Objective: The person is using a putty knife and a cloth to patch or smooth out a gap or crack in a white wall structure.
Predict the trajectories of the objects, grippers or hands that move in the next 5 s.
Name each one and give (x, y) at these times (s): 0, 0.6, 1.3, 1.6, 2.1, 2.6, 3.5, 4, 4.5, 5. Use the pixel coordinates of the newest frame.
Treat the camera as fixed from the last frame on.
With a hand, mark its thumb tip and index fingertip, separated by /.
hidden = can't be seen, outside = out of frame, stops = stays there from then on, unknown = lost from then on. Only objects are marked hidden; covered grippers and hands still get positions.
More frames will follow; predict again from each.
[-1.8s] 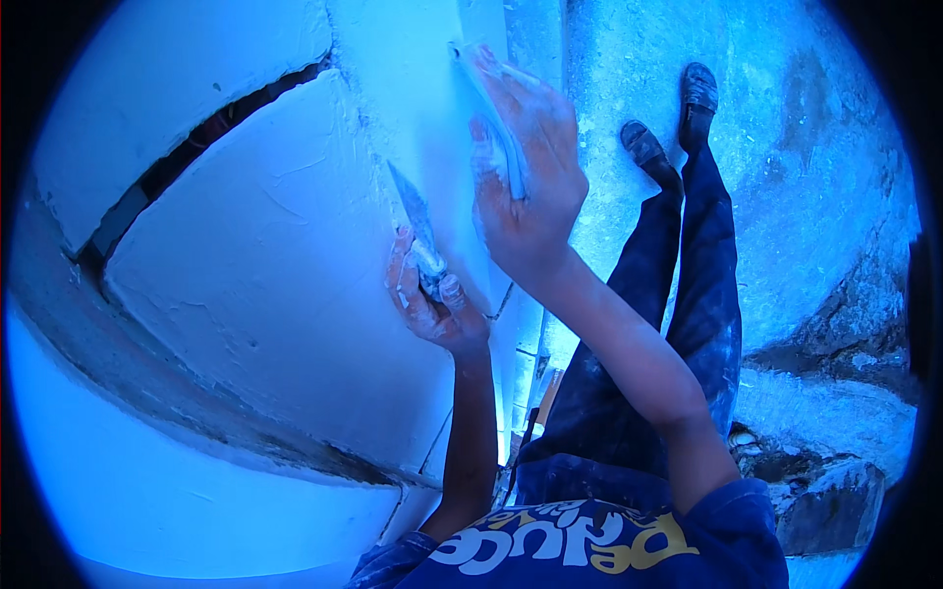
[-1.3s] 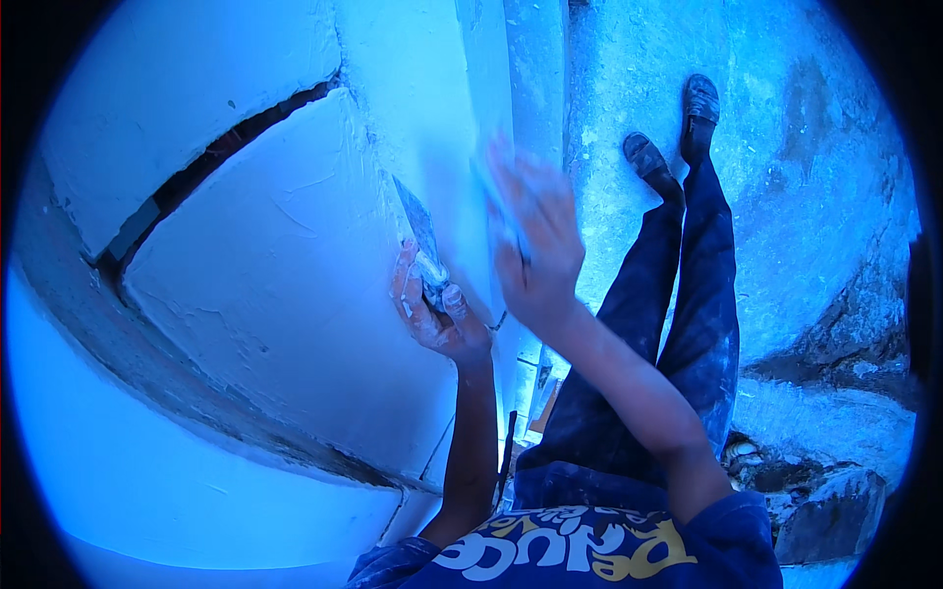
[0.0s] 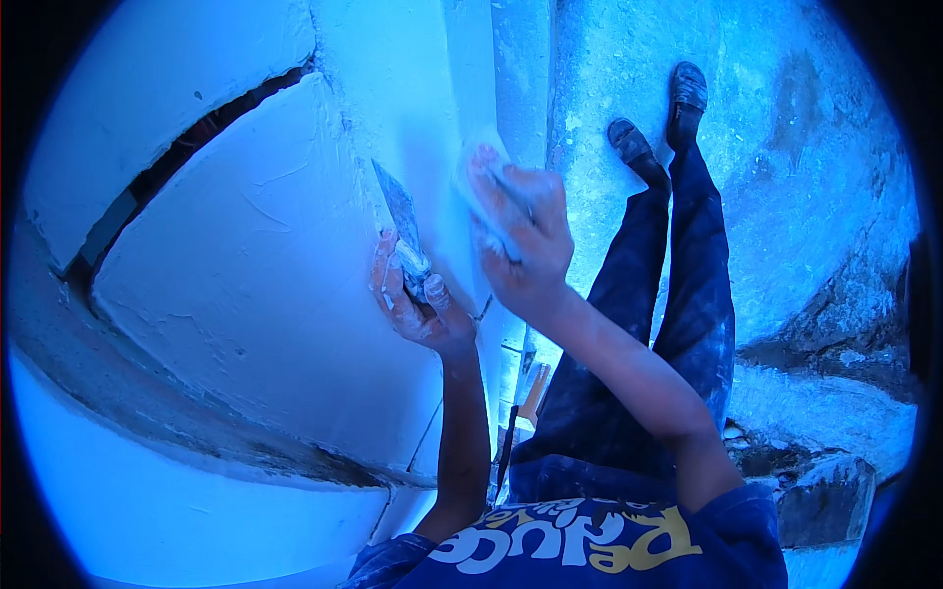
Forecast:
folded white sanding cloth: (489, 206) (501, 226) (492, 179) (486, 182) (487, 193) (496, 224) (488, 139) (497, 189) (500, 143) (502, 187)
right hand: (483, 232)/(473, 177) (500, 235)/(485, 188) (498, 218)/(481, 167) (504, 232)/(481, 177) (517, 239)/(487, 187) (485, 246)/(485, 184) (488, 186)/(481, 129) (493, 207)/(488, 155) (491, 176)/(488, 124) (491, 197)/(485, 157)

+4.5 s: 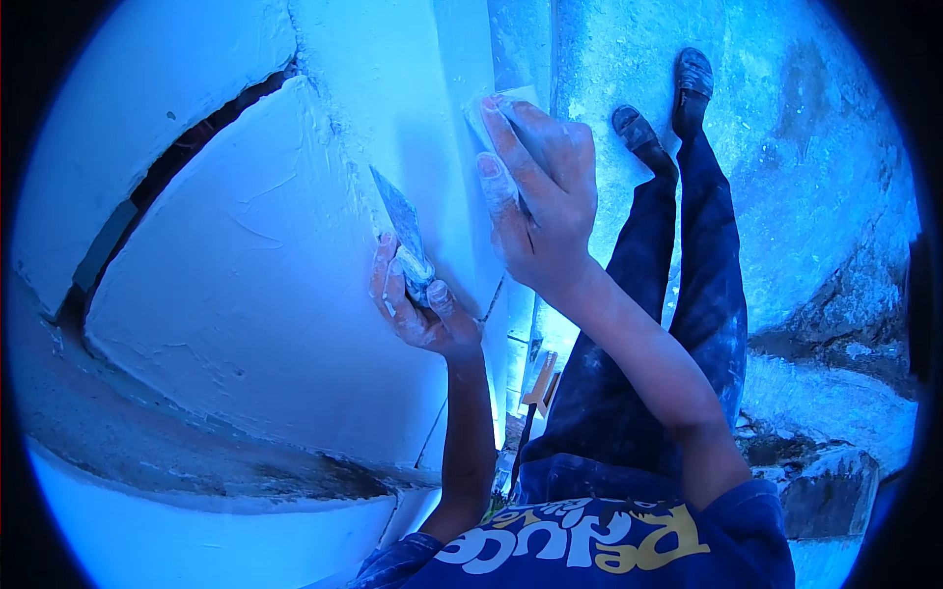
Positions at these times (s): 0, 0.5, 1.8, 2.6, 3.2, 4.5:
metal putty knife: (408, 244) (417, 245) (420, 240) (418, 245) (430, 248) (365, 186)
folded white sanding cloth: (501, 140) (504, 186) (518, 68) (505, 123) (499, 17) (500, 53)
left hand: (430, 287)/(397, 256) (433, 287)/(400, 256) (430, 286)/(396, 256) (432, 287)/(400, 257) (442, 286)/(413, 260) (404, 204)/(353, 191)
right hand: (492, 175)/(487, 120) (493, 195)/(486, 155) (485, 92)/(481, 47) (496, 118)/(486, 78) (480, 61)/outside (467, 105)/(472, 17)

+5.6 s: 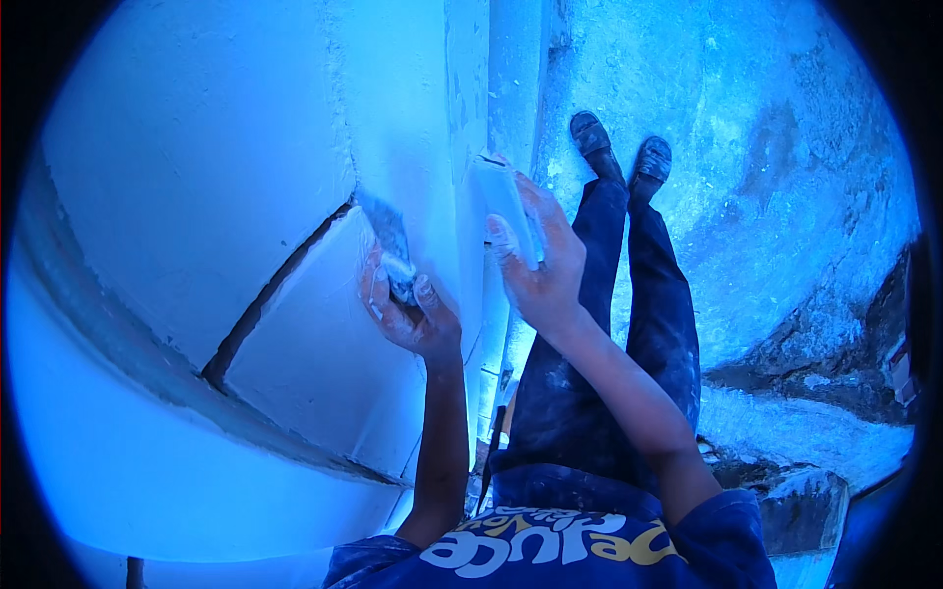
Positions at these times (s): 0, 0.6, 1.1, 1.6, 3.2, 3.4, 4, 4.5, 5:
metal putty knife: (393, 255) (515, 234) (541, 206) (555, 234) (335, 78) (338, 73) (331, 74) (329, 91) (322, 117)
folded white sanding cloth: (504, 209) (603, 231) (604, 224) (609, 241) (476, 155) (472, 236) (482, 39) (497, 29) (472, 98)
left hand: (420, 277)/(382, 267) (585, 253)/(565, 226) (607, 240)/(586, 232) (599, 262)/(590, 230) (397, 96)/(397, 125) (398, 90)/(398, 119) (395, 85)/(394, 113) (389, 96)/(390, 131) (385, 113)/(388, 142)
right hand: (493, 230)/(504, 182) (604, 277)/(610, 214) (633, 261)/(627, 228) (633, 269)/(626, 234) (468, 174)/(481, 106) (466, 223)/(463, 159) (459, 109)/(477, 42) (478, 65)/(498, 0) (459, 92)/(465, 25)

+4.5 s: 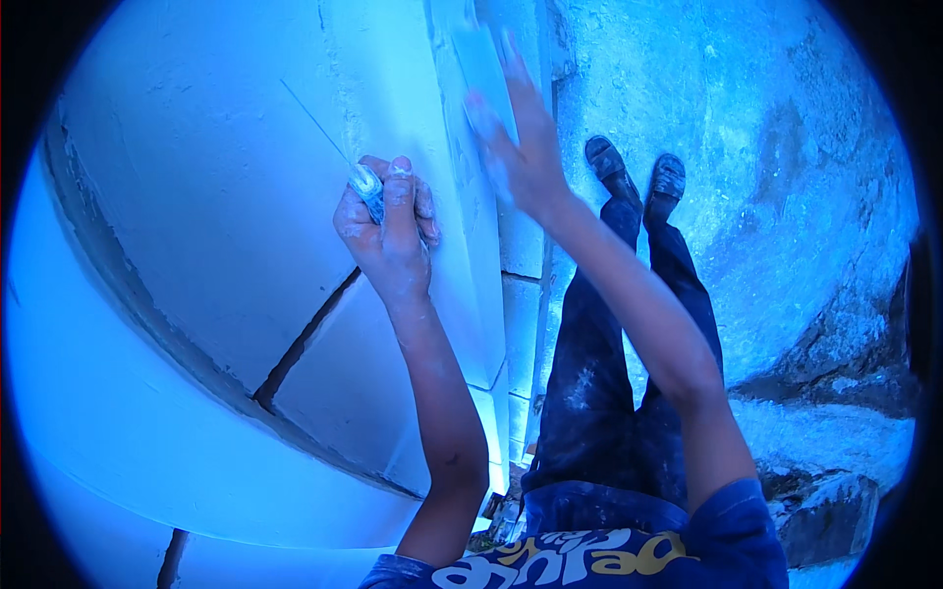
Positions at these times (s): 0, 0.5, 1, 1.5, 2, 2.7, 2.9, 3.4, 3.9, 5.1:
metal putty knife: (346, 159) (343, 181) (422, 177) (455, 175) (476, 173) (476, 164) (485, 162) (470, 118) (328, 92) (288, 57)
folded white sanding cloth: (486, 85) (469, 156) (532, 175) (490, 160) (509, 156) (504, 148) (513, 149) (498, 106) (476, 107) (452, 129)
left hand: (398, 160)/(402, 191) (397, 175)/(402, 200) (445, 219)/(448, 215) (489, 245)/(459, 219) (552, 226)/(475, 198) (569, 216)/(476, 188) (572, 216)/(477, 185) (577, 193)/(471, 169) (383, 124)/(360, 130) (346, 64)/(320, 85)
right hand: (473, 123)/(484, 56) (458, 152)/(456, 88) (519, 199)/(523, 139) (457, 211)/(464, 119) (481, 202)/(485, 130) (485, 177)/(481, 120) (492, 185)/(483, 120) (486, 157)/(474, 88) (465, 127)/(459, 69) (453, 133)/(441, 68)

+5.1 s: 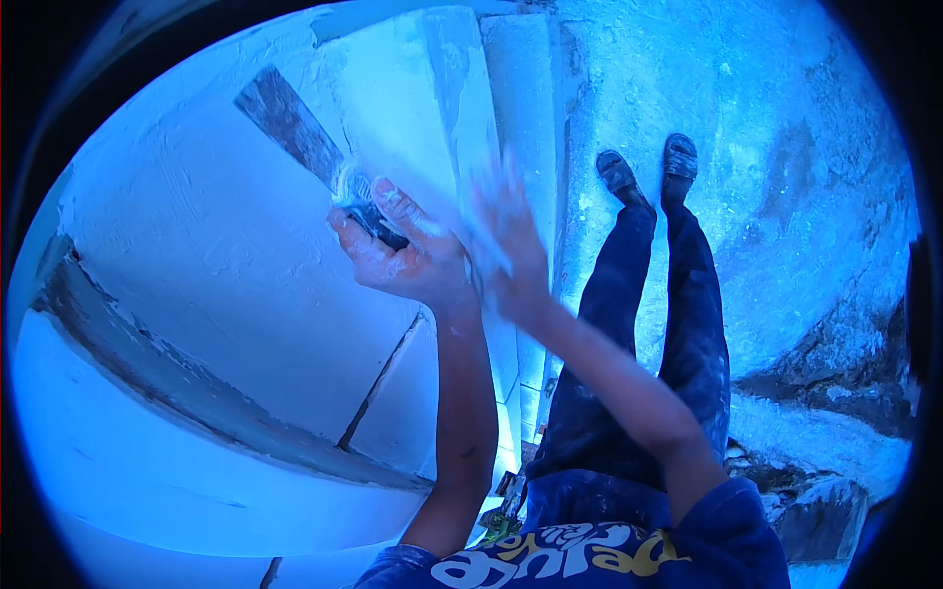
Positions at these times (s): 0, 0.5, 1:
folded white sanding cloth: (483, 236) (485, 273) (487, 184)
right hand: (484, 233)/(473, 177) (494, 263)/(482, 212) (483, 183)/(482, 114)

